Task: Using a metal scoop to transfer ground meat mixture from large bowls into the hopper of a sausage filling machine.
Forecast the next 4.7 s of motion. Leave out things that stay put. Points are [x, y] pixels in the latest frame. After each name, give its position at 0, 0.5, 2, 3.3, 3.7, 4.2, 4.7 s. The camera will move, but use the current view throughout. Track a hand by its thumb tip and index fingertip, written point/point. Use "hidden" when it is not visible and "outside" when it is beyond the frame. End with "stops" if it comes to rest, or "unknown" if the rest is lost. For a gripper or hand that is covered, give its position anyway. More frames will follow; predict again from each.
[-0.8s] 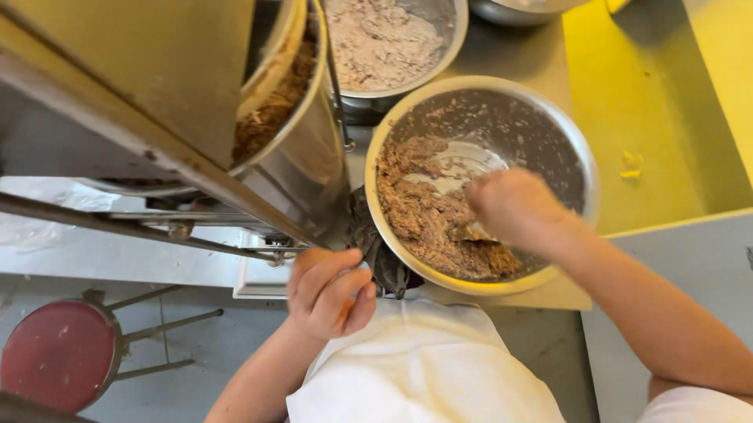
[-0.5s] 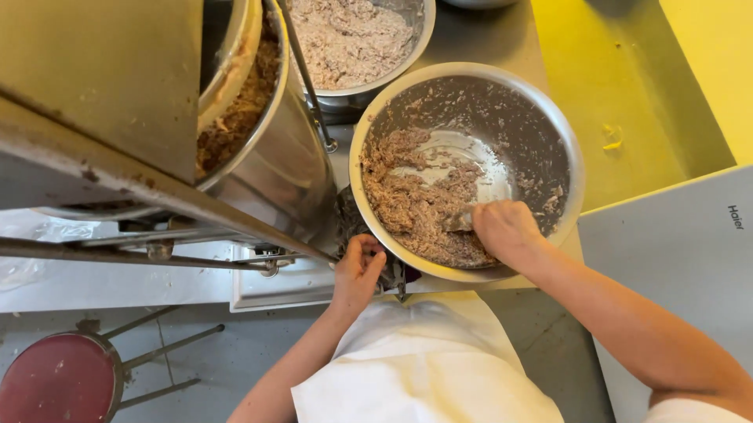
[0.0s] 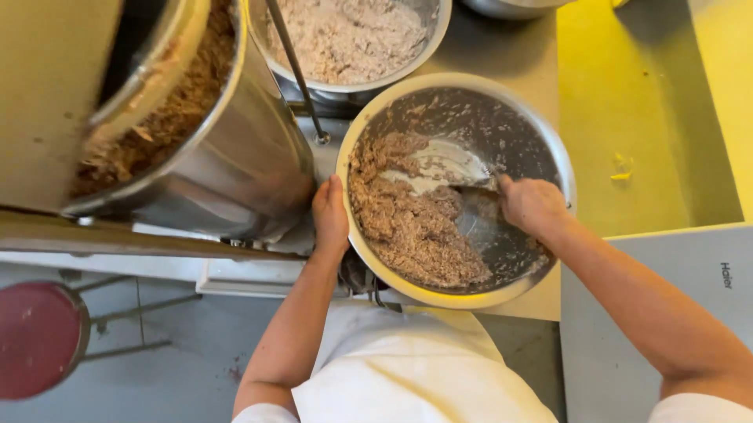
steel bowl with a little ground meat: [455, 190] [495, 172] [470, 196] [437, 215] [478, 219] [439, 217] [430, 241]
metal scoop: [461, 176] [452, 232] outside [387, 41] [481, 38] [590, 60] [614, 99]
steel bowl full of ground meat: [351, 33] [351, 33] [351, 33] outside outside [546, 12] [600, 40]
left hand: [336, 174]/[344, 174] [391, 177]/[397, 199] [372, 223]/[368, 245] [377, 277]/[367, 273] [405, 290]/[396, 292] [374, 291]/[364, 294] [368, 319]/[356, 329]
right hand: [506, 203]/[508, 191] [472, 233]/[465, 216] outside [438, 26]/[433, 20] [543, 18]/[541, 0] [669, 48]/[667, 31] [637, 115]/[644, 81]

